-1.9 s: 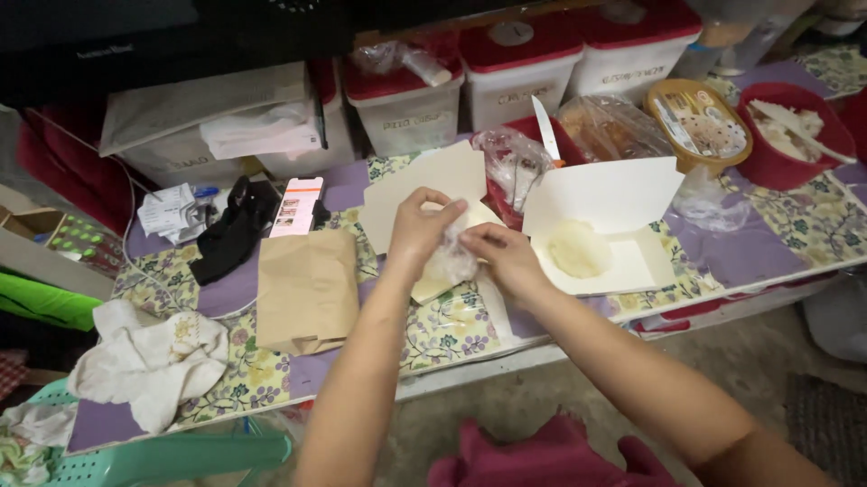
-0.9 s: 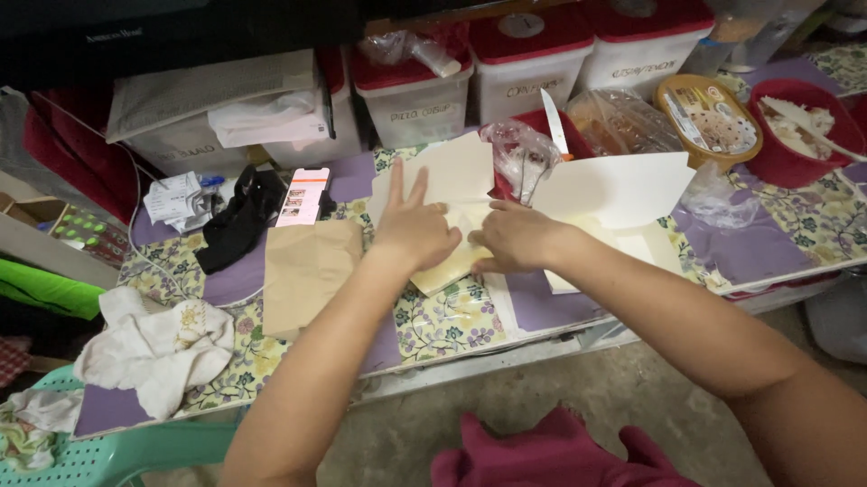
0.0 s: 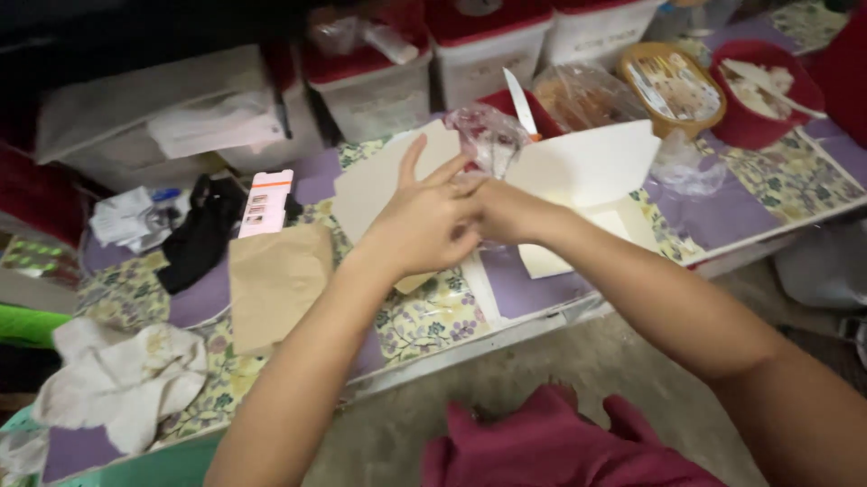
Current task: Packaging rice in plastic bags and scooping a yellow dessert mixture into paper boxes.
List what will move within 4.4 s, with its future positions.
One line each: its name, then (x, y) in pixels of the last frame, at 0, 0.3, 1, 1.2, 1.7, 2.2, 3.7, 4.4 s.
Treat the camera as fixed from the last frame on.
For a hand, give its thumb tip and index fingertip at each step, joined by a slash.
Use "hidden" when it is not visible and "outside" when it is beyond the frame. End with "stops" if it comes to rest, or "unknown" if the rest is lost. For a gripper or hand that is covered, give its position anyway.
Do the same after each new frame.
crumpled clear plastic bag: (473, 203) (603, 196) (596, 234) (603, 232) (575, 238) (572, 240) (580, 244) (580, 218)
left hand: (468, 234)/(471, 215) (491, 233)/(498, 219) (547, 278)/(530, 254) (549, 278)/(530, 249) (554, 281)/(535, 251) (556, 283)/(537, 250) (533, 278)/(532, 253) (530, 280)/(525, 248)
right hand: (468, 238)/(449, 222) (576, 207)/(570, 194) (593, 234)/(587, 228) (603, 241)/(596, 233) (585, 254)/(568, 241) (585, 246)/(560, 238) (577, 248)/(578, 248) (584, 229)/(571, 229)

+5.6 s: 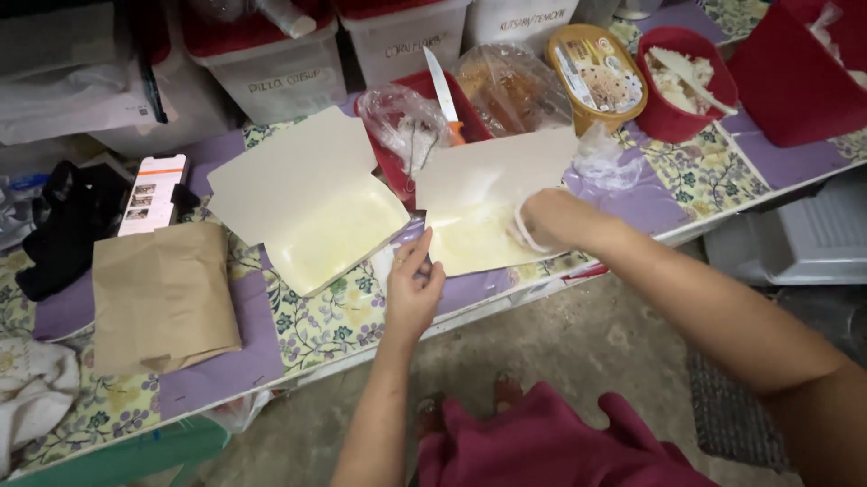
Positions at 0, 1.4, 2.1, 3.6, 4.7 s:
crumpled clear plastic bag: (524, 227) (473, 216) (466, 212) (465, 226) (533, 229)
right hand: (510, 226)/(535, 232) (471, 235)/(469, 232) (470, 217)/(468, 212) (475, 228)/(468, 225) (536, 234)/(528, 231)

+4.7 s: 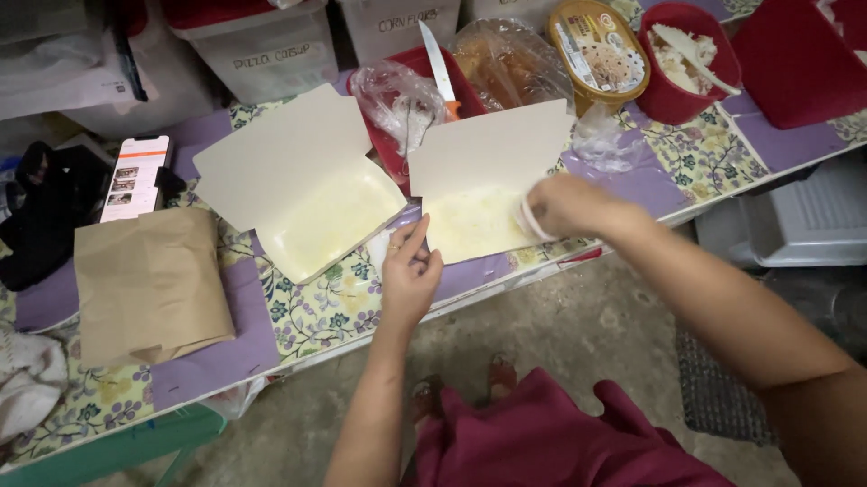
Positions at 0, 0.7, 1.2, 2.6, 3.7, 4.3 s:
crumpled clear plastic bag: (530, 216) (505, 206) (498, 181) (340, 211) (340, 210) (548, 279)
left hand: (438, 253)/(429, 216) (440, 252)/(430, 217) (445, 250)/(427, 218) (281, 267)/(250, 239) (299, 257)/(296, 204) (511, 237)/(542, 235)
right hand: (534, 221)/(525, 219) (518, 205)/(516, 206) (510, 187)/(510, 188) (350, 220)/(350, 217) (343, 241)/(342, 221) (535, 291)/(517, 275)

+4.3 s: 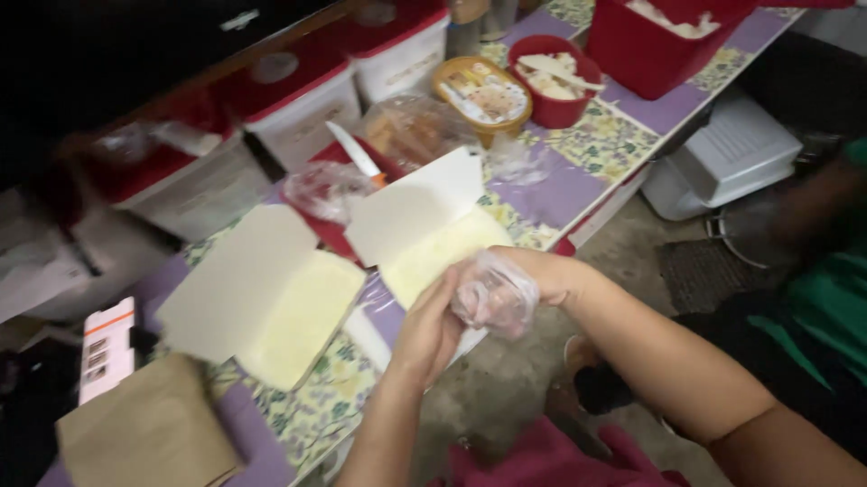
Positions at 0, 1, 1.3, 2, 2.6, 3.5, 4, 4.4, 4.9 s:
crumpled clear plastic bag: (493, 294) (630, 178) (681, 139) (686, 49) outside (689, 1) stops
red square tub of bagged rice: (660, 38) (660, 38) (660, 38) (635, 2) outside stops
left hand: (448, 271)/(475, 259) (653, 155)/(652, 132) (674, 130)/(674, 120) (678, 8)/outside (718, 2)/outside (738, 9)/outside outside outside outside
right hand: (483, 309)/(466, 301) (650, 167)/(636, 161) (742, 122)/(727, 86) (710, 26)/outside outside outside outside outside outside

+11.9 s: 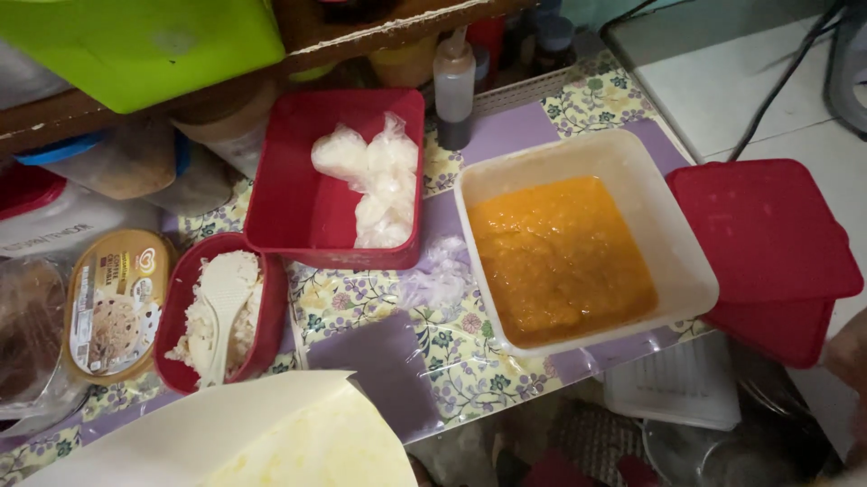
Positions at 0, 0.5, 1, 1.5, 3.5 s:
white paper box: hidden hidden (365, 370) (363, 350) (363, 350)
white plastic ladle: hidden hidden (642, 224) (620, 223) (600, 213)

